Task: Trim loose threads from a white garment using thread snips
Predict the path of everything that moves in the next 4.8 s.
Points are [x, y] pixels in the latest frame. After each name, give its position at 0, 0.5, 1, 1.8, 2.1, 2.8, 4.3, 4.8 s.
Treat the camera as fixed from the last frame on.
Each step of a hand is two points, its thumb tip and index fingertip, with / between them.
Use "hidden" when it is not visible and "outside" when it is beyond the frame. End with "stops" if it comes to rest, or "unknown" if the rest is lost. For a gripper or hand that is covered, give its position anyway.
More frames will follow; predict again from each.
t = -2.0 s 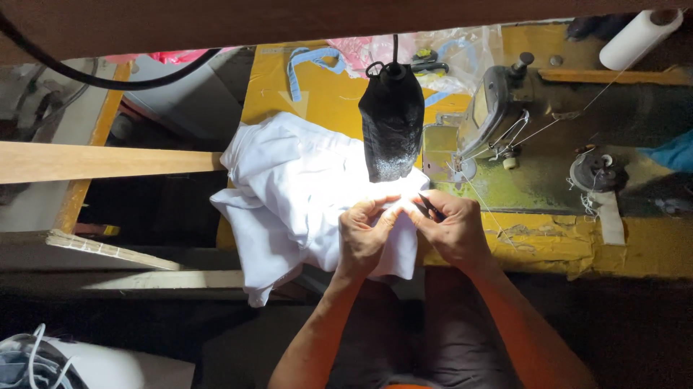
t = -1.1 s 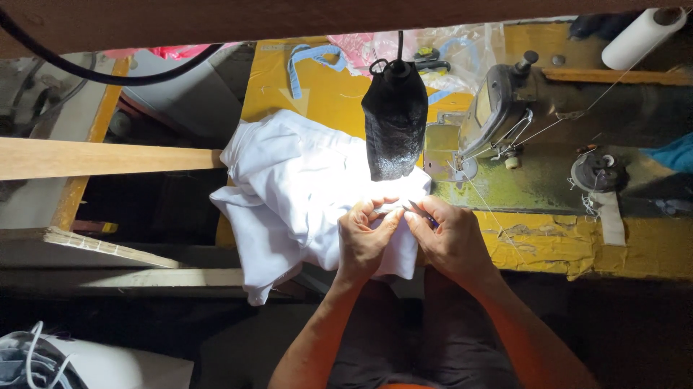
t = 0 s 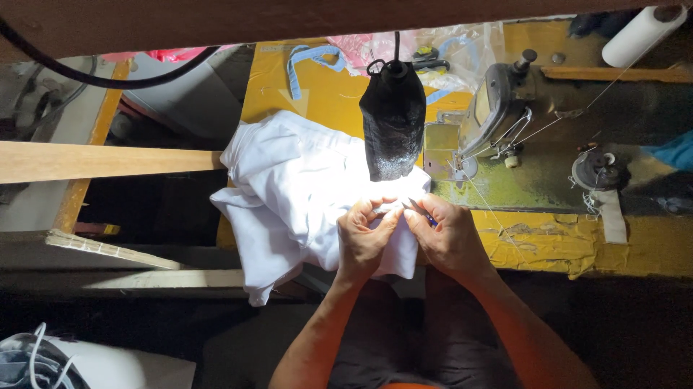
black thread snips: [422, 212] [423, 213] [430, 213] [425, 213] [434, 210] [443, 207] [423, 187] [427, 206]
left hand: [403, 209]/[396, 200] [402, 211]/[395, 201] [402, 207]/[394, 196] [401, 209]/[392, 198] [397, 212]/[390, 202] [396, 206]/[388, 196] [381, 198]/[373, 220] [383, 198]/[383, 212]
right hand: [410, 214]/[411, 221] [412, 214]/[410, 217] [416, 212]/[414, 219] [410, 213]/[410, 219] [410, 212]/[417, 210] [421, 207]/[432, 209] [410, 188]/[419, 210] [409, 207]/[418, 205]

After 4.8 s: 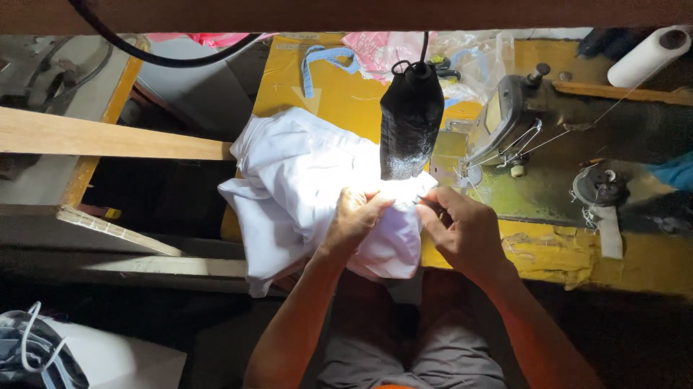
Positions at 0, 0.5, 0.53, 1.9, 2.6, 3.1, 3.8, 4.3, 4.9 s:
left hand: [390, 198]/[390, 212] [394, 198]/[394, 215] [395, 198]/[394, 215] [397, 199]/[387, 220] [394, 202]/[390, 221] [400, 204]/[402, 221] [400, 196]/[397, 217] [401, 195]/[395, 221] [402, 194]/[393, 224]

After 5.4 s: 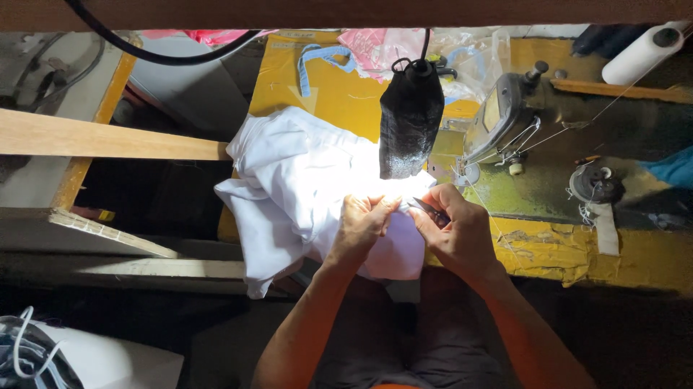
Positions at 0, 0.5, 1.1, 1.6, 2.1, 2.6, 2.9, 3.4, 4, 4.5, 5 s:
black thread snips: [432, 211] [443, 211] [442, 194] [431, 214] [440, 194] [432, 208] [429, 207] [427, 207] [429, 207] [430, 206] [442, 202]
left hand: [400, 194]/[393, 222] [397, 195]/[395, 220] [390, 195]/[387, 217] [395, 199]/[392, 189] [409, 201]/[391, 190] [407, 199]/[390, 195] [404, 199]/[386, 195] stops
right hand: [416, 210]/[425, 206] [414, 212]/[427, 207] [420, 195]/[422, 205] [414, 208]/[419, 214] [418, 200]/[420, 212] [416, 204]/[415, 195] [412, 201]/[413, 192] [412, 204]/[415, 196] [411, 205]/[414, 199] [411, 203]/[415, 201] [420, 196]/[421, 205]

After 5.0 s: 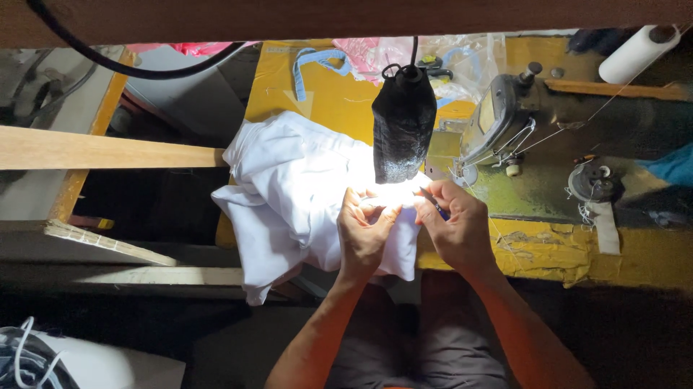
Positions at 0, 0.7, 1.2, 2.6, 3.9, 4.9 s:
black thread snips: [437, 205] [425, 210] [423, 208] [421, 211] [445, 197] [420, 188]
left hand: [399, 202]/[380, 196] [399, 203]/[378, 198] [401, 205]/[379, 198] [400, 204]/[383, 195] [405, 203]/[385, 194] [378, 194]/[368, 196]
right hand: [415, 200]/[417, 209] [406, 206]/[409, 205] [408, 212]/[419, 216] [406, 212]/[418, 213] [421, 198]/[426, 198] [410, 188]/[425, 198]

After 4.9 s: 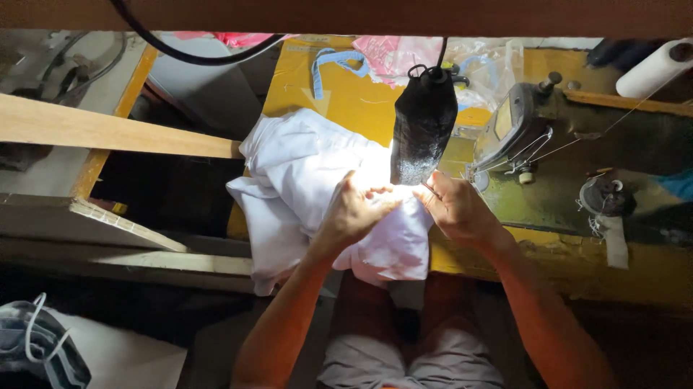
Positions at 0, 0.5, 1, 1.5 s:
black thread snips: [432, 190] [434, 197] [439, 199] [444, 212]
left hand: [392, 193]/[381, 195] [408, 197]/[407, 212] [407, 200]/[407, 211] [403, 202]/[401, 217]
right hand: [422, 189]/[437, 200] [413, 203]/[413, 214] [417, 202]/[418, 208] [431, 210]/[432, 205]

